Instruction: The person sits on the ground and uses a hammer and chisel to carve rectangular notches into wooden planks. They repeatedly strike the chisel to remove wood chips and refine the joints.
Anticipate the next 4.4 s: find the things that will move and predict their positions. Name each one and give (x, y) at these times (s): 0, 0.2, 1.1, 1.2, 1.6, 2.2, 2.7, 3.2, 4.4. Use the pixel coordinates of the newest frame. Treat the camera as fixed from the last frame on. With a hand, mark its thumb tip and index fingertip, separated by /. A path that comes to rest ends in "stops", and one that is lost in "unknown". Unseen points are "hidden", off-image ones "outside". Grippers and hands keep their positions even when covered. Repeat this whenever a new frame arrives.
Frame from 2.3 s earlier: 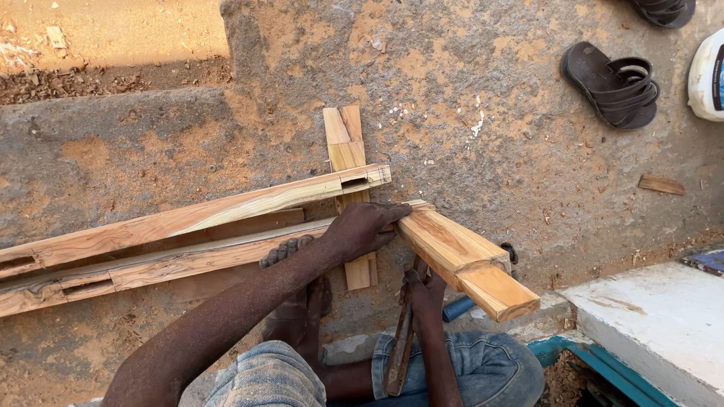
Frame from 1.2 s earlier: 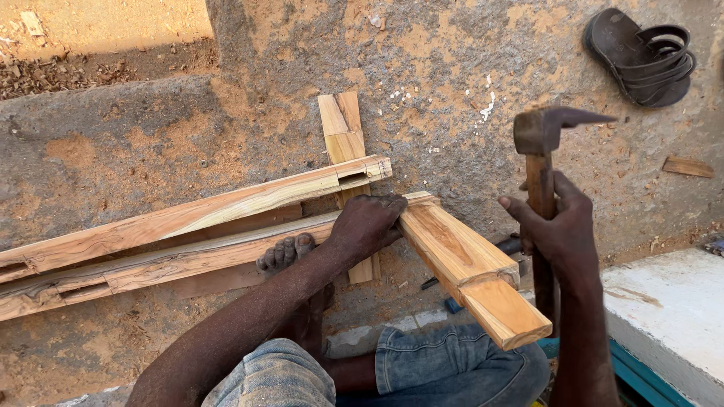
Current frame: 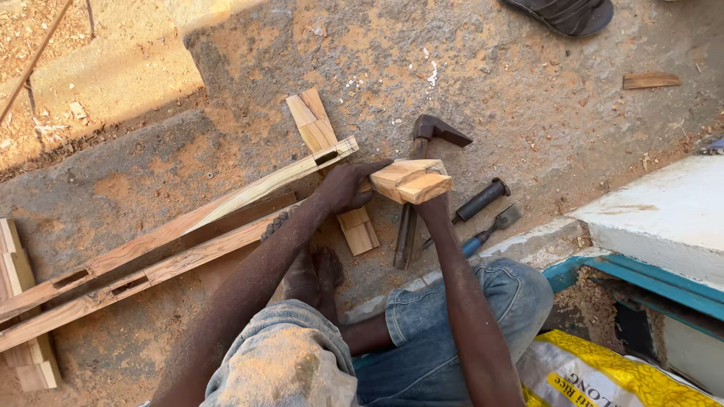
adze hammer with wooden handle: (414, 181) (401, 202) stops
short tenoned board with writing: (407, 181) (396, 169) (386, 158) (389, 160) (396, 158) (412, 169) (419, 157) (433, 156) (435, 154)
long reddish mortised plank: (141, 279) (141, 279) (141, 279) (141, 279) (141, 279) (132, 298) (161, 297) (160, 315) (143, 328)
left hand: (368, 192)/(387, 158) (367, 193)/(372, 165) (370, 192)/(368, 166) (371, 194)/(373, 166) (364, 191)/(371, 160) (221, 269)/(197, 243) (203, 280)/(198, 254) (190, 324)/(155, 307) (169, 320)/(143, 307)
right hand: (408, 190)/(416, 179) (419, 185)/(426, 172) (378, 191)/(395, 149) (379, 185)/(392, 150) (384, 184)/(393, 161) (387, 193)/(410, 154) (403, 171)/(425, 142) (409, 167)/(440, 137) (408, 176)/(429, 152)

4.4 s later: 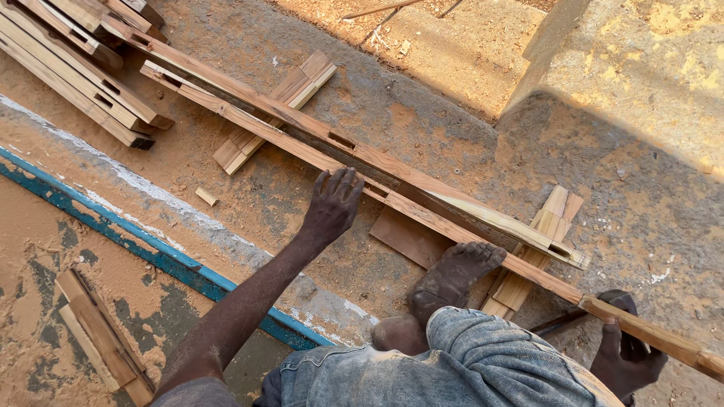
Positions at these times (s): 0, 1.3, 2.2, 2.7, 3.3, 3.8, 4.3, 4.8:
adze hammer with wooden handle: (571, 318) (571, 318) (627, 352) (650, 381) (665, 400) outside (636, 385) (691, 393)
short tenoned board with writing: (656, 336) (720, 389) outside outside outside outside (640, 198) (690, 214)
long reddish mortised plank: (379, 192) (397, 183) (397, 183) (397, 183) (397, 183) (397, 183) (397, 183) (373, 183)
left hand: (355, 201)/(359, 178) (626, 363)/(673, 353) (649, 347)/(669, 321) (644, 340)/(663, 312) (658, 346)/(680, 319) (713, 230)/(708, 188) (605, 172)/(592, 167) (434, 230)/(454, 212)
right hand: (607, 322)/(648, 328) (556, 357)/(562, 355) (554, 357)/(583, 371) (566, 368)/(589, 381) (559, 379)/(582, 392) (579, 370)/(586, 385) (532, 344)/(534, 361) (569, 312)/(590, 320)

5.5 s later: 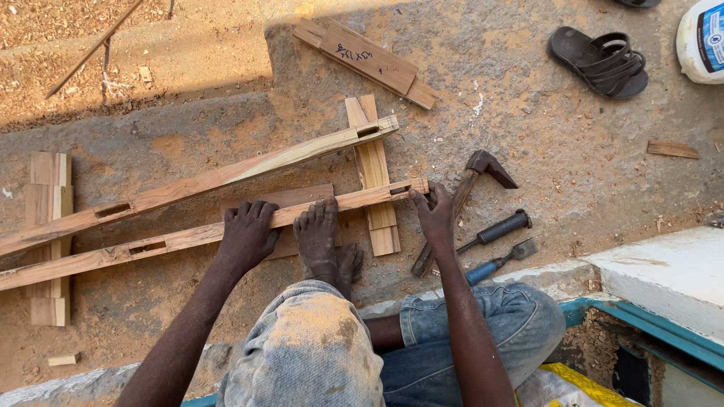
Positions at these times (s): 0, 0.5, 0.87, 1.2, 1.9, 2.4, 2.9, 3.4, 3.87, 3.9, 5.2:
adze hammer with wooden handle: (459, 198) (459, 198) (459, 198) (459, 198) (461, 196) (457, 196) (458, 193) (483, 199) (604, 260) (545, 243) (457, 213)
black-handled chisel: (490, 235) (490, 235) (498, 230) (483, 186) (393, 134) (397, 136) (402, 135) (410, 162) (422, 194) (422, 192) (349, 174)
left hand: (273, 233)/(272, 209) (373, 199)/(381, 185) (381, 197)/(371, 184) (413, 179)/(402, 143) (440, 143)/(418, 141) (435, 140)/(418, 126) (438, 146)/(427, 130) (442, 178)/(435, 156) (434, 212)/(437, 174) (433, 212)/(434, 171) (347, 95)/(336, 108)
right hand: (412, 191)/(422, 184) (501, 214)/(506, 223) (498, 213)/(532, 213) (460, 188)/(503, 161) (436, 219)/(451, 219) (433, 214)/(437, 216) (433, 214)/(436, 215) (448, 226)/(454, 227) (515, 251)/(531, 249) (508, 246)/(523, 239) (437, 222)/(463, 212)

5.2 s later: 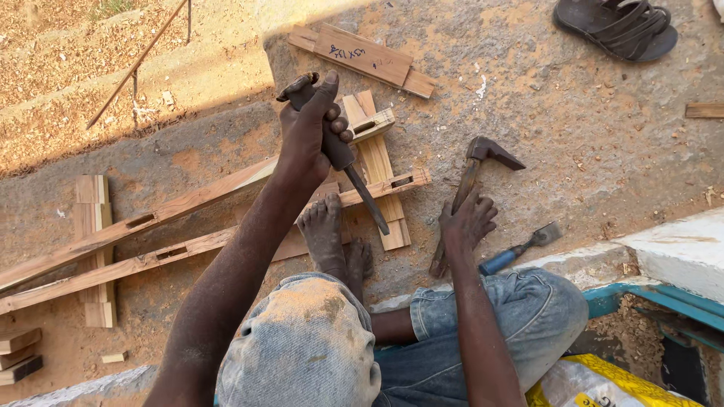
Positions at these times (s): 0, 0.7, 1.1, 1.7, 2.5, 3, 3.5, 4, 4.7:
long reddish mortised plank: (179, 251) (179, 251) (175, 247) (166, 232) (167, 231) (174, 236) (174, 232) (169, 231) (157, 230)
short pale tenoned board: (377, 168) (379, 153) (374, 155) (423, 129) (542, 140) stops
flat plywood piece: (296, 235) (296, 235) (296, 235) (296, 235) (294, 225) (383, 159) (379, 154) stops
black-handled chisel: (337, 153) (309, 162) (303, 183) (296, 162) (298, 158) (306, 169) (300, 165) (313, 159) (299, 156)
left hand: (331, 78)/(324, 92) (365, 175)/(358, 155) (370, 203)/(342, 123) (347, 174)/(332, 146) (351, 174)/(335, 143) (359, 187)/(341, 149) (358, 187)/(343, 162) (358, 187)/(350, 164) (355, 182)/(343, 161)
right hand: (447, 204)/(473, 192) (375, 222)/(404, 197) (376, 217)/(405, 196) (428, 190)/(456, 171) (331, 233)/(315, 190) (365, 208)/(409, 182) (386, 191)/(431, 160) (390, 183)/(417, 167) (406, 189)/(426, 169)

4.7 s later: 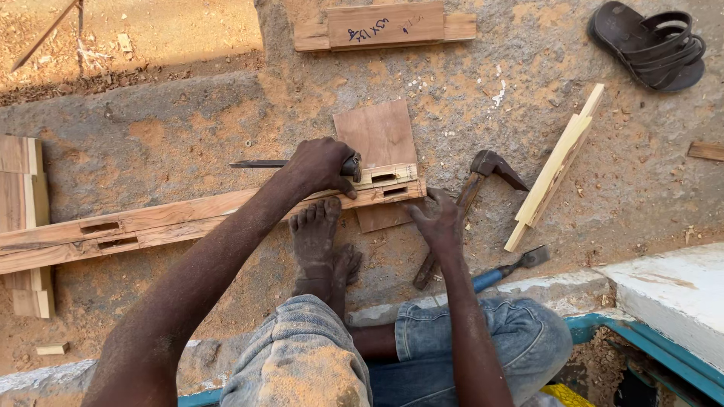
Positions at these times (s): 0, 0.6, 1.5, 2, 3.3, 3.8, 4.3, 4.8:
adze hammer with wooden handle: (464, 201) (466, 204) (456, 206) (453, 207) (473, 216) (567, 262) (634, 325) (630, 331)
long mortised plank with pale streak: (109, 226) (114, 213) (123, 216) stops
black-handled chisel: (296, 164) (294, 156) (403, 162) (393, 166) (427, 177) (454, 194) (460, 199) (461, 205)
left hand: (356, 201)/(345, 174) (354, 175)/(342, 158) (444, 157)/(428, 165) (434, 165)/(412, 174) (457, 190)/(451, 182) (465, 221)/(459, 176) (471, 223)/(466, 184) (470, 229)/(469, 185)
right hand: (407, 208)/(430, 189) (449, 212)/(460, 213) (437, 211)/(445, 215) (435, 212)/(444, 217) (453, 219)/(457, 220) (549, 278)/(575, 282) (561, 308)/(583, 311) (569, 315)/(589, 319)

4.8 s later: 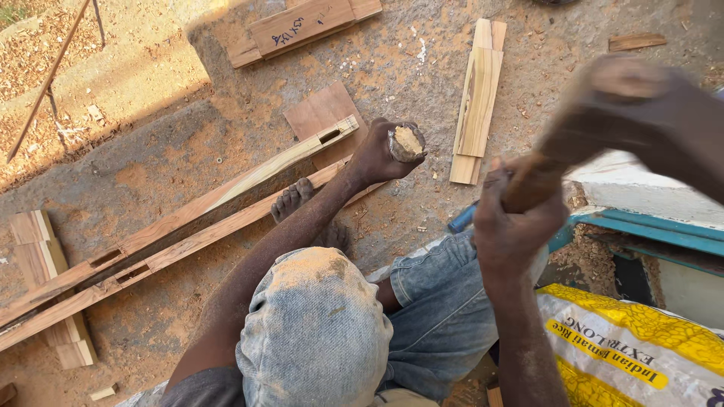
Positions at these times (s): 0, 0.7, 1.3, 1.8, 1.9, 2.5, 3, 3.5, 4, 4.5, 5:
adze hammer with wooden handle: (543, 170) (435, 200) (515, 249) (513, 247) (513, 250) (510, 249) (513, 255) (505, 255) (571, 221) (457, 185) (461, 170)
black-handled chisel: (403, 145) (375, 166) (378, 87) (387, 108) stops
blue-handled chisel: (469, 215) (469, 215) (469, 215) (481, 202) (482, 205) (423, 161) (355, 124) (357, 131) (372, 148) (372, 156) (383, 167)
left hand: (418, 162)/(404, 126) (402, 168)/(394, 157) (412, 104)/(428, 83) (439, 212)/(476, 212) (447, 226)/(476, 225) (435, 157)/(421, 143) (381, 120)/(367, 130) (385, 122)/(373, 134) (395, 146)/(378, 156) (398, 157)/(382, 163) (406, 168)/(387, 175)
right hand: (487, 174)/(504, 171) (438, 225)/(451, 212) (492, 248)/(491, 255) (492, 246)/(493, 258) (494, 246)/(493, 258) (496, 244)/(491, 258) (501, 242)/(497, 254) (495, 238)/(493, 253) (490, 213)/(499, 224) (436, 202)/(450, 197) (442, 189)/(457, 181)

